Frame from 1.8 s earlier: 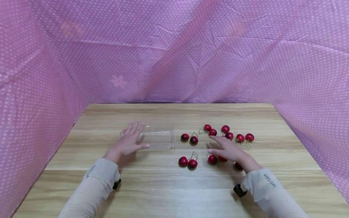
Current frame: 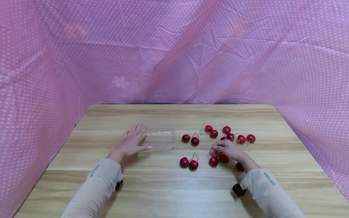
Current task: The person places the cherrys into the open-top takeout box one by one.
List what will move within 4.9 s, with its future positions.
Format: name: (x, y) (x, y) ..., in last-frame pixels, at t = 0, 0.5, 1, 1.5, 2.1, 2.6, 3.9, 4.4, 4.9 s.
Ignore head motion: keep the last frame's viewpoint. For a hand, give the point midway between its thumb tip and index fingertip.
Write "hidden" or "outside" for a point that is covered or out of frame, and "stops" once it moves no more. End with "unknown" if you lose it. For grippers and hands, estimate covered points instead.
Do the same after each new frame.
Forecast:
pair of red cherries: (219, 159) (219, 160) (217, 159) (212, 157) (207, 153) (201, 150) (184, 142) (178, 137) (173, 134)
right hand: (209, 148) (210, 148) (209, 147) (207, 145) (203, 140) (199, 136) (184, 128) (179, 124) (175, 121)

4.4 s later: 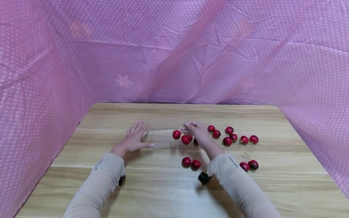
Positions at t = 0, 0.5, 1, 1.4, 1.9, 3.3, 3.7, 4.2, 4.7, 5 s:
pair of red cherries: (181, 137) (176, 133) (172, 131) (169, 132) (169, 134) (167, 139) stops
right hand: (182, 124) (178, 120) (174, 120) (171, 120) (169, 122) (161, 130) (161, 130) (161, 130) (162, 128) (163, 127)

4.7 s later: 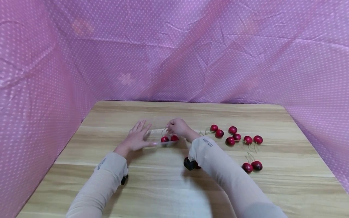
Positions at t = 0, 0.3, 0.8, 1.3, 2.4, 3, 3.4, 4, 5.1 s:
right hand: (164, 128) (165, 127) (169, 125) (174, 124) (182, 133) (188, 137) (192, 139) (199, 142) (197, 150)

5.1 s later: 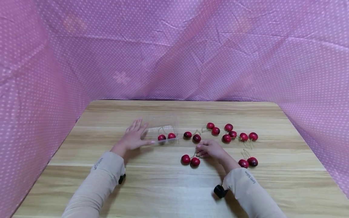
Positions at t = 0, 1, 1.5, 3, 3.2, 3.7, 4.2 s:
pair of red cherries: (190, 161) (189, 162) (189, 159) (179, 148) (179, 145) (176, 141) (175, 135)
right hand: (194, 147) (190, 150) (191, 147) (183, 136) (183, 134) (180, 130) (178, 124)

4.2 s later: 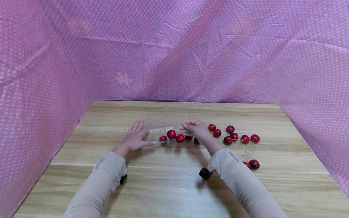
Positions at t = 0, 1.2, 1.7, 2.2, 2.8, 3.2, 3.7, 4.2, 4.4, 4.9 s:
pair of red cherries: (176, 136) (171, 131) (170, 130) (170, 130) (169, 130) (168, 129) (166, 135) (167, 135) (167, 134) (167, 131)
right hand: (180, 125) (175, 120) (173, 120) (172, 119) (167, 120) (166, 121) (166, 126) (167, 124) (168, 123) (170, 120)

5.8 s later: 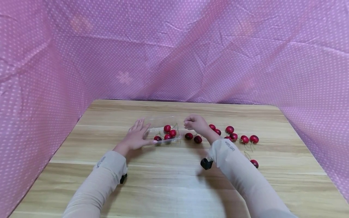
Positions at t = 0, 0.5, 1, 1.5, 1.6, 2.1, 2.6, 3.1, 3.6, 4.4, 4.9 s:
right hand: (182, 122) (188, 123) (194, 125) (198, 127) (198, 128) (199, 130) (197, 131) (195, 130) stops

